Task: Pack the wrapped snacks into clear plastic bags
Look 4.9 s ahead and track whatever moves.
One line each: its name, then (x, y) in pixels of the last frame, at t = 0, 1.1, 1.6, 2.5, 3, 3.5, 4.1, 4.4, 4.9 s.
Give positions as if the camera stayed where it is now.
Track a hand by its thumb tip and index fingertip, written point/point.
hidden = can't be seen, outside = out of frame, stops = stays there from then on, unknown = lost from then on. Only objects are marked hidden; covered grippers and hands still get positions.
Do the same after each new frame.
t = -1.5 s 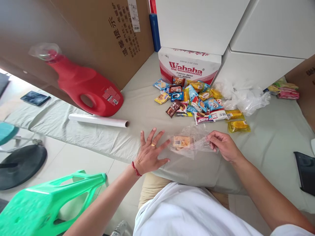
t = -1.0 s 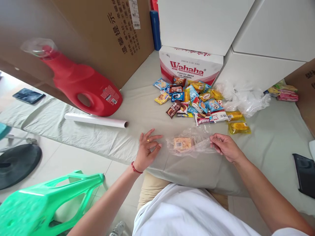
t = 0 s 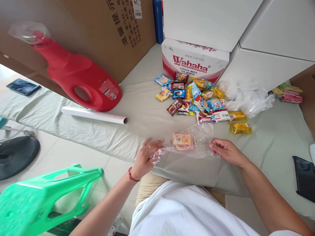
clear plastic wrap with orange and pink snacks: (185, 142) (182, 142) (186, 144) (188, 144) (185, 142) (175, 139) (186, 139) (187, 139) (190, 139)
left hand: (161, 151)/(165, 152) (162, 139)/(164, 139) (173, 141)/(174, 143) (177, 134)/(169, 123) (173, 130)/(170, 135) (167, 132)/(169, 132) (173, 137)/(170, 144) (179, 137)/(176, 140) (187, 139)/(183, 134)
right hand: (209, 145)/(214, 152) (184, 130)/(185, 132) (181, 129)/(186, 131) (179, 115)/(183, 120) (179, 125)/(183, 130) (177, 145)/(172, 145) (175, 150)/(169, 147) (179, 153)/(173, 149) (190, 155)/(185, 156)

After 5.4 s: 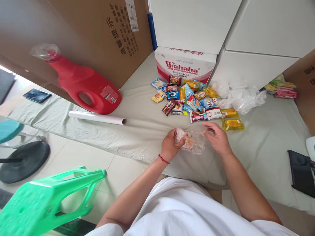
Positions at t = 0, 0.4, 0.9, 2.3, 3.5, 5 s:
clear plastic wrap with orange and pink snacks: (188, 141) (187, 143) (180, 139) (181, 134) (180, 132) (195, 135)
left hand: (183, 139)/(179, 133) (181, 135)/(179, 134) (179, 137)/(173, 125) (180, 136)/(175, 131) (179, 133)/(178, 129) (189, 152)/(193, 136)
right hand: (201, 133)/(199, 127) (202, 134)/(200, 132) (186, 141)/(181, 136) (196, 130)/(189, 121) (187, 130)/(187, 129) (198, 136)/(192, 132)

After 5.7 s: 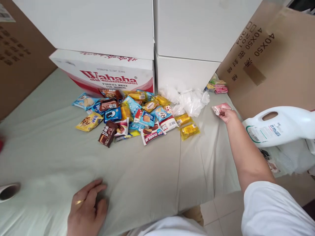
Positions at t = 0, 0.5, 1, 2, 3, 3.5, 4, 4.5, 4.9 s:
clear plastic wrap with orange and pink snacks: (221, 109) hidden hidden (218, 91) stops
clear plastic sheet: hidden hidden hidden (138, 163) (177, 178) (158, 150) (150, 160) (140, 158) (153, 148)

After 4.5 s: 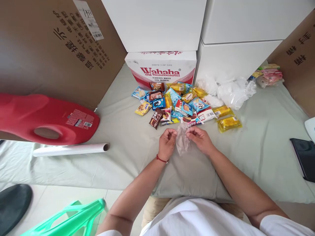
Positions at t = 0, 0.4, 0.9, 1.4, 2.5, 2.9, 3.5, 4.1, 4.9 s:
clear plastic sheet: (183, 139) (193, 133) (200, 138) (203, 136) (203, 150) (217, 161) (213, 158) (188, 158) (193, 157)
left hand: (178, 131)/(177, 134) (173, 128)/(170, 131) (183, 125)/(182, 126) (172, 133)/(173, 131) (169, 145)/(173, 142) (203, 162)/(200, 158) (196, 163)/(196, 155) (159, 155)/(154, 155) (167, 177)/(173, 169)
right hand: (186, 134)/(187, 135) (205, 127)/(204, 128) (204, 134)/(204, 136) (208, 130)/(208, 134) (223, 142)/(224, 142) (224, 141)/(223, 139) (225, 132)/(224, 134) (214, 142)/(216, 143) (226, 157)/(226, 157)

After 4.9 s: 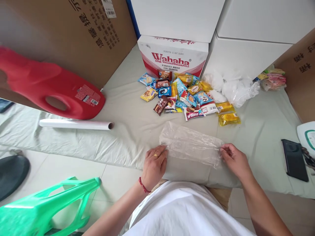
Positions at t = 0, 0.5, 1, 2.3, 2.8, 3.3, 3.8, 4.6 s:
clear plastic sheet: (191, 144) (187, 142) (181, 148) (172, 144) (179, 147) (174, 148) (177, 150) (185, 160)
right hand: (221, 148)/(221, 148) (181, 151)/(181, 153) (186, 143)/(187, 145) (186, 140)/(190, 141) (204, 147)/(205, 146) (188, 146)/(185, 142) (190, 155)/(187, 139) (190, 140)/(191, 143)

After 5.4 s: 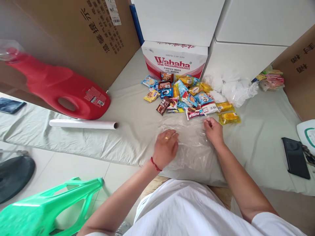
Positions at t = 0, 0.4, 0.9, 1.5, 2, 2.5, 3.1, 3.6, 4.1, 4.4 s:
clear plastic sheet: (190, 144) (192, 150) (187, 151) (185, 148) (183, 149) stops
dark brown cocoa snack packet: (163, 106) (163, 106) (163, 106) (163, 106) (177, 105) (182, 146) stops
brown and orange snack packet: (164, 86) (164, 86) (164, 86) (164, 86) (164, 86) (164, 86) (164, 86) (164, 86) (176, 80) (191, 136)
left hand: (175, 142)/(178, 136) (179, 156)/(180, 147) (173, 135)/(173, 125) (168, 134)/(169, 124) stops
right hand: (205, 121)/(204, 123) (210, 128)/(209, 131) (207, 146)/(205, 135) (184, 122)/(180, 120) (173, 110)/(174, 105) (179, 148)/(176, 140) (193, 116)/(187, 108) (174, 93)/(174, 91) (173, 87)/(173, 87) (190, 141)/(186, 129)

